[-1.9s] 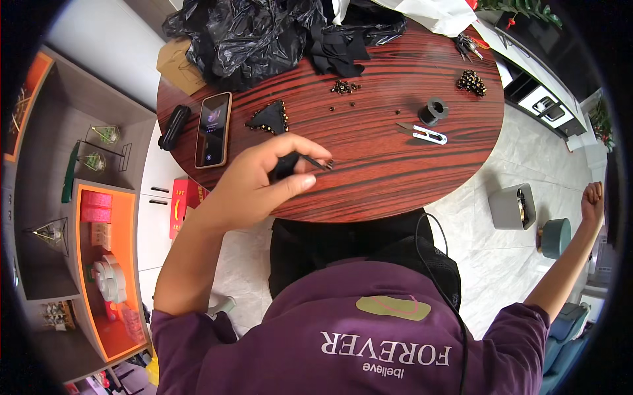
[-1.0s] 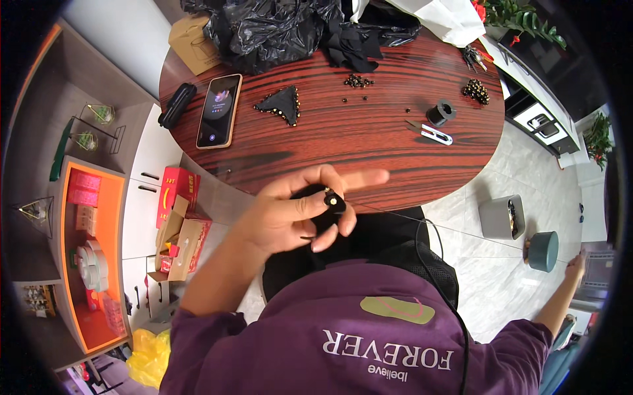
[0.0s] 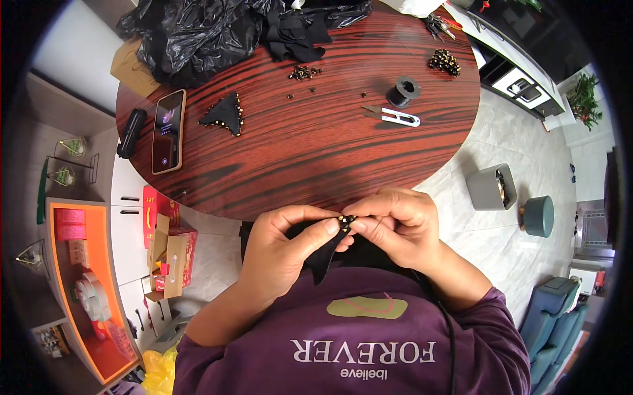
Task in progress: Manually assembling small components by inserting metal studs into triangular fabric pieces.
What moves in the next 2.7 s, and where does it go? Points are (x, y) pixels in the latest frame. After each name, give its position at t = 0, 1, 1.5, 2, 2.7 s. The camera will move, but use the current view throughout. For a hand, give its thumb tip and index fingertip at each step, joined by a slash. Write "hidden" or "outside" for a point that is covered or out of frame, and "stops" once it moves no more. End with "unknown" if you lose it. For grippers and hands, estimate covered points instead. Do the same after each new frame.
left hand: (333, 227)/(341, 219) (318, 217)/(329, 209) (318, 220)/(329, 212) (317, 218)/(328, 213) (328, 220)/(338, 215)
right hand: (351, 229)/(345, 215) (374, 216)/(370, 212) (363, 218)/(360, 214) (363, 218)/(360, 215) (358, 215)/(358, 204)

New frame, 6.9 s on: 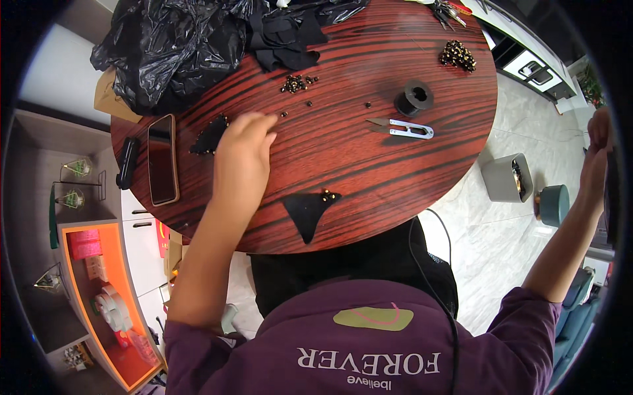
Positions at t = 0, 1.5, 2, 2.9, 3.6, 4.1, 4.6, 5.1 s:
sewing needle with thread: hidden (374, 252) (344, 300) (350, 317) (347, 314) (342, 307) (343, 306) (344, 317)
small black and gold bead: (284, 114) hidden (324, 295) (365, 327) hidden hidden hidden hidden
small black and gold bead: (308, 104) hidden hidden hidden hidden hidden (333, 301) (333, 304)
left hand: (270, 137)/(275, 121) (321, 222)/(333, 207) (310, 291)/(326, 287) (335, 323)/(357, 306) (327, 314)/(348, 255) (324, 306)/(342, 247) (328, 309)/(346, 250) (333, 324)/(345, 263)

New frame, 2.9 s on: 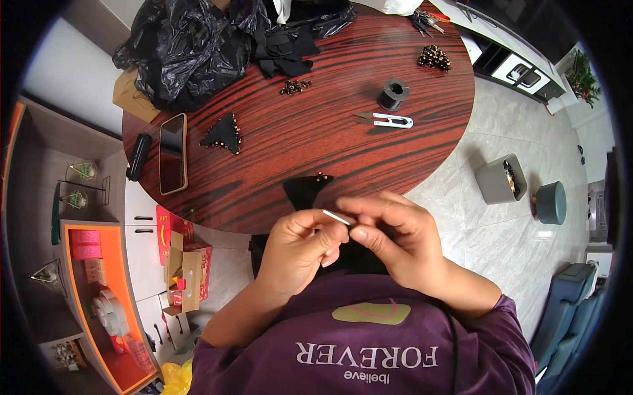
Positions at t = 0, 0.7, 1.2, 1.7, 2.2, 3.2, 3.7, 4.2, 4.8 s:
sewing needle with thread: (337, 217) (336, 224) (331, 219) (331, 213) (331, 215) (322, 207) (331, 196) (328, 202) (333, 197)
small black and gold bead: hidden hidden hidden (322, 208) (322, 209) (321, 210) (337, 203) hidden hidden
small black and gold bead: hidden hidden hidden hidden hidden hidden hidden (318, 194) (342, 209)
left hand: (324, 224)/(343, 214) (317, 217)/(333, 170) (314, 211)/(328, 165) (317, 205)/(330, 160) (320, 205)/(327, 154) (310, 192)/(330, 154) (323, 204)/(347, 186) (305, 202)/(322, 192) (322, 205)/(336, 196)
right hand: (361, 232)/(354, 218) (356, 231)/(353, 226) (349, 229)/(346, 224) (346, 225)/(344, 216) (338, 231)/(337, 212) (334, 222)/(327, 209) (344, 212)/(339, 198) (344, 221)/(338, 210) (343, 216)/(343, 199)

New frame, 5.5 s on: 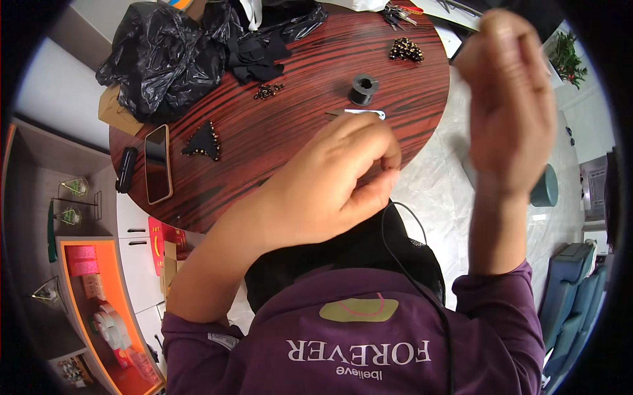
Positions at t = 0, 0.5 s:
black triangular fabric piece: (277, 184) (290, 184)
left hand: (380, 171)/(397, 161) (288, 179)/(285, 163)

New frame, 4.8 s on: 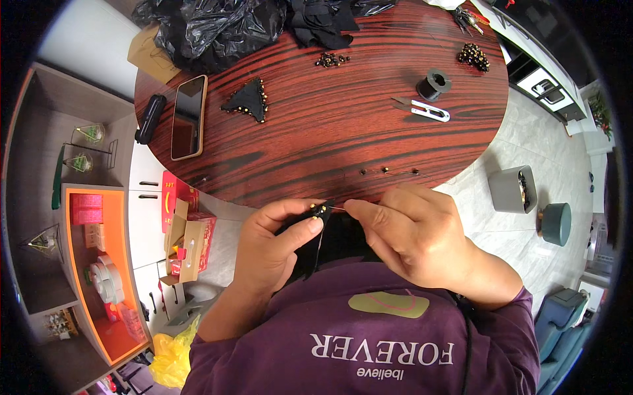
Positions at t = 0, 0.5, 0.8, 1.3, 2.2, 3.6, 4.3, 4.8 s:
black triangular fabric piece: (308, 234) (312, 242) (320, 250) (320, 255) (310, 260) (310, 245) (300, 222) (271, 216)
sewing needle with thread: (337, 208) (345, 215) (351, 221) (351, 226) (340, 230) hidden (593, 176) hidden
left hand: (312, 225)/(311, 202) (319, 231)/(321, 210) (327, 237)/(330, 217) (325, 241)/(329, 222) (319, 247)/(323, 229) (318, 226)/(323, 213) (303, 209)/(311, 201) (265, 199)/(271, 194)
right hand: (374, 222)/(356, 201) (378, 208)/(362, 202) (368, 213)/(364, 215) (364, 218)/(359, 216) (353, 224)/(347, 224) (328, 232)/(322, 233) (585, 192)/(583, 177) unknown

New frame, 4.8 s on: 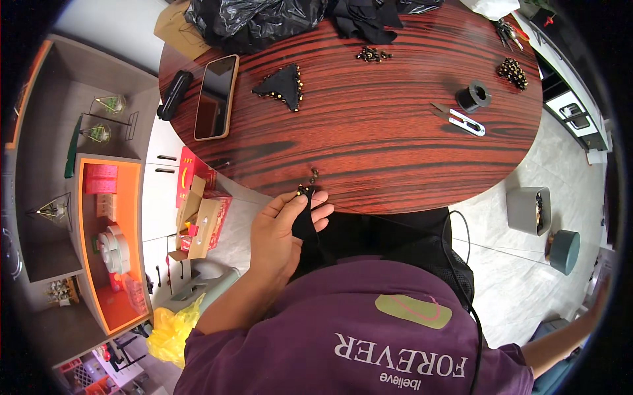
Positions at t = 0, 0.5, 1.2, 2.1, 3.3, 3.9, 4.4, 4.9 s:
black triangular fabric piece: (305, 215) (306, 215) (387, 258) (388, 265) (394, 249) (386, 257) (395, 264) (386, 244)
sewing needle with thread: hidden hidden hidden (416, 239) (417, 225) (406, 250) (407, 249) hidden
left hand: (301, 198)/(307, 192) (303, 198)/(309, 189) (389, 246)/(400, 234) (395, 254)/(407, 239) (389, 235)/(398, 225) (397, 246)/(399, 228) (397, 239)/(408, 235) (394, 215)/(396, 209)

